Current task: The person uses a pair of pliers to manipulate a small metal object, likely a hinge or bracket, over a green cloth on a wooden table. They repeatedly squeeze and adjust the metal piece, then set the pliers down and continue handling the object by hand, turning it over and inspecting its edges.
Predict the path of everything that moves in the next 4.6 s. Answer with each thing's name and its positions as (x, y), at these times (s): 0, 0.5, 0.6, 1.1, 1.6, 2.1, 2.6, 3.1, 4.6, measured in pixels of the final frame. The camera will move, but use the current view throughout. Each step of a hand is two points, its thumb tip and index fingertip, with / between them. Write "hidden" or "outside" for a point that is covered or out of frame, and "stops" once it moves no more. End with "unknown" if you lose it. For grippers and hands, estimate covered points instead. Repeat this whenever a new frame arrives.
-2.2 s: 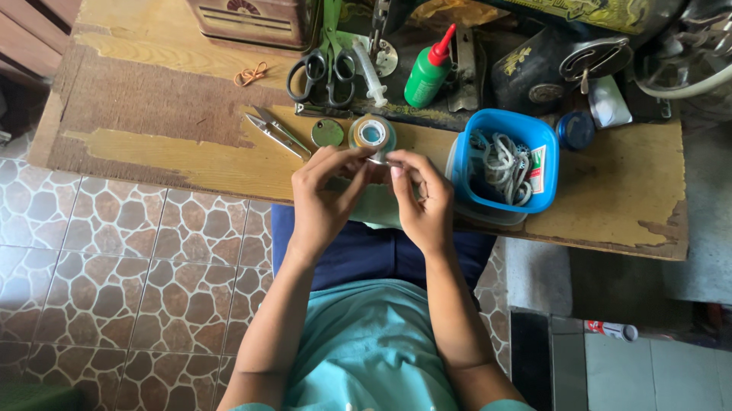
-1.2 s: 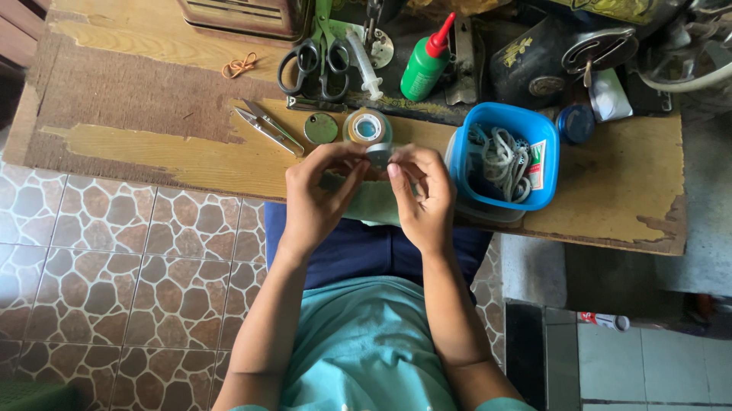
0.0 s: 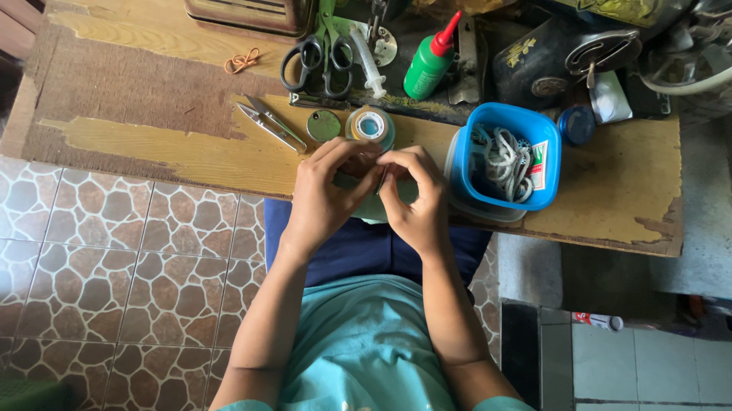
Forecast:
small shiny metal needle plate: (382, 171) (382, 159) (382, 157) (380, 154) (384, 158) (378, 156) (380, 160) (379, 161) (388, 158)
left hand: (380, 171)/(375, 145) (381, 171)/(375, 146) (381, 170)/(374, 146) (381, 169)/(370, 131) (372, 164)/(369, 140) (376, 162)/(362, 141) (375, 165)/(365, 146) (376, 163)/(355, 149) (385, 182)/(373, 148)
right hand: (387, 172)/(383, 160) (390, 170)/(385, 158) (392, 170)/(387, 158) (393, 168)/(390, 152) (391, 168)/(408, 138) (389, 167)/(392, 151) (385, 173)/(387, 152) (385, 176)/(382, 153) (398, 169)/(416, 139)

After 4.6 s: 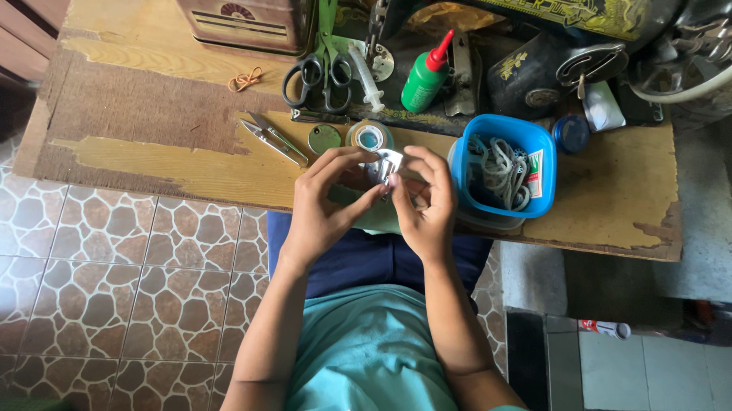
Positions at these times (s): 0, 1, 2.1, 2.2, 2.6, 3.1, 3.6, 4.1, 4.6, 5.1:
left hand: (382, 191)/(370, 158) (386, 202)/(379, 153) (369, 180)/(363, 146) (367, 179)/(362, 144) (366, 178)/(361, 145) (374, 183)/(366, 148) (371, 177)/(363, 144) stops
right hand: (394, 178)/(410, 149) (392, 180)/(409, 160) (389, 178)/(393, 169) (386, 179)/(391, 170) stops

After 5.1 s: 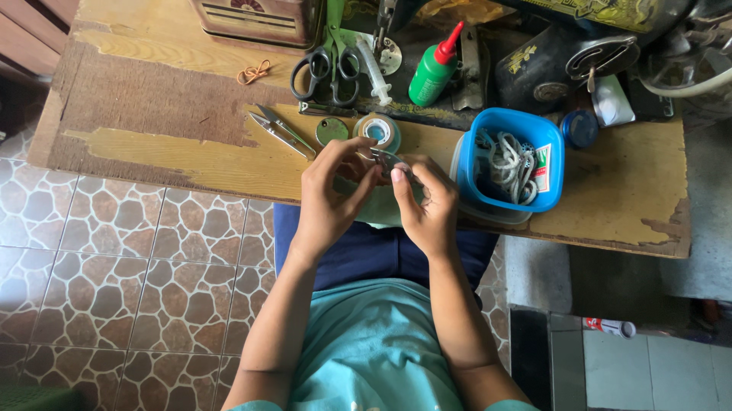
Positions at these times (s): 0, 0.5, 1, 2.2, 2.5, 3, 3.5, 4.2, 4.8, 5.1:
left hand: (377, 170)/(371, 140) (379, 174)/(371, 138) (391, 191)/(379, 133) (382, 178)/(374, 141) (376, 172)/(362, 127) (377, 171)/(373, 140) (388, 177)/(378, 132) (395, 191)/(377, 130) (386, 185)/(382, 147) (384, 182)/(382, 148)
right hand: (397, 170)/(396, 169) (398, 169)/(396, 166) (399, 170)/(396, 169) (403, 174)/(403, 168) (401, 173)/(401, 171) (402, 172)/(408, 148) (398, 176)/(406, 144) (383, 190)/(394, 144) (385, 186)/(402, 143) (384, 185)/(404, 139)

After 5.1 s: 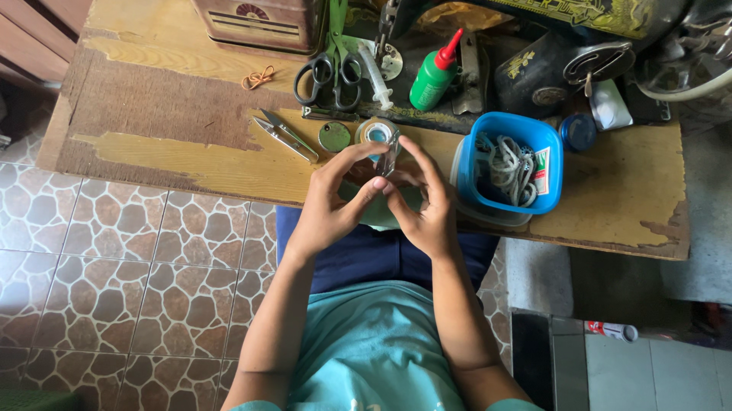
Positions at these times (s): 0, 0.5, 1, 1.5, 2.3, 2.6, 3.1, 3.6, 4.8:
small shiny metal needle plate: (389, 156) (385, 162) (381, 170) (386, 167) (393, 164) (386, 159) (382, 161) (385, 161) (392, 166)
left hand: (385, 182)/(382, 149) (373, 174)/(374, 180) (361, 161)/(358, 184) (386, 177)/(375, 135) (390, 197)/(382, 131) (388, 188)/(378, 126) (384, 178)/(378, 133) (388, 182)/(378, 135) (385, 179)/(380, 144)
right hand: (385, 186)/(404, 140) (386, 181)/(397, 150) (379, 186)/(393, 183) (394, 178)/(393, 179) (395, 179)/(395, 163) (391, 183)/(393, 158) stops

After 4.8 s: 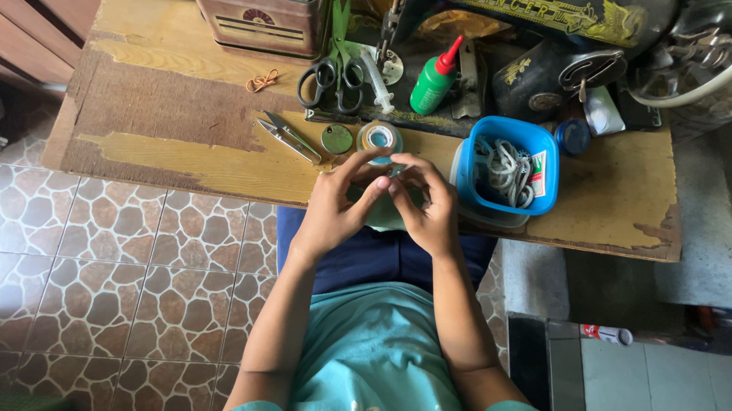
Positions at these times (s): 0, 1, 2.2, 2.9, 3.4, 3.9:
right hand: (390, 182)/(395, 158) (391, 187)/(400, 141) (401, 181)/(401, 158) (402, 181)/(405, 153) stops

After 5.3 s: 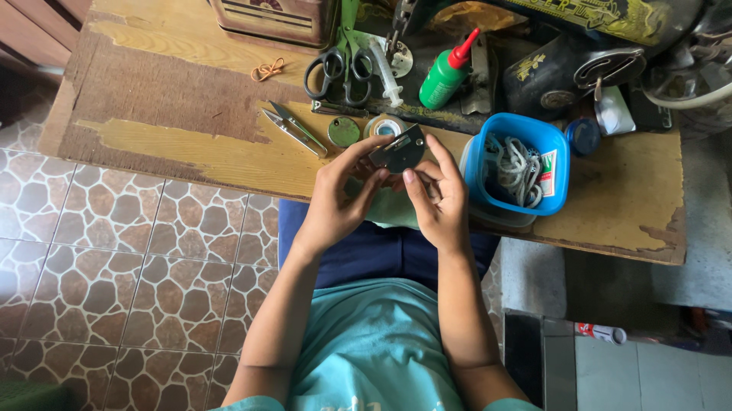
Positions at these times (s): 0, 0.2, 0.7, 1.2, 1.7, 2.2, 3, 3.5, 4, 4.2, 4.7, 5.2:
left hand: (385, 174)/(387, 138) (385, 173)/(387, 138) (380, 162)/(376, 133) (378, 157)/(375, 143) (383, 162)/(376, 154) (386, 162)/(383, 157) (388, 165)/(384, 163) (389, 166)/(383, 166) (386, 165)/(381, 163) (385, 164)/(382, 161) (380, 166)/(385, 149) (380, 165)/(390, 148)
right hand: (408, 175)/(427, 134) (407, 175)/(426, 133) (403, 175)/(417, 140) (405, 177)/(400, 172) (406, 175)/(401, 150) (406, 177)/(406, 143) (404, 182)/(410, 139) (411, 176)/(430, 128) (413, 171)/(420, 140) (414, 169)/(417, 149) (419, 169)/(415, 158) (416, 166)/(426, 143)

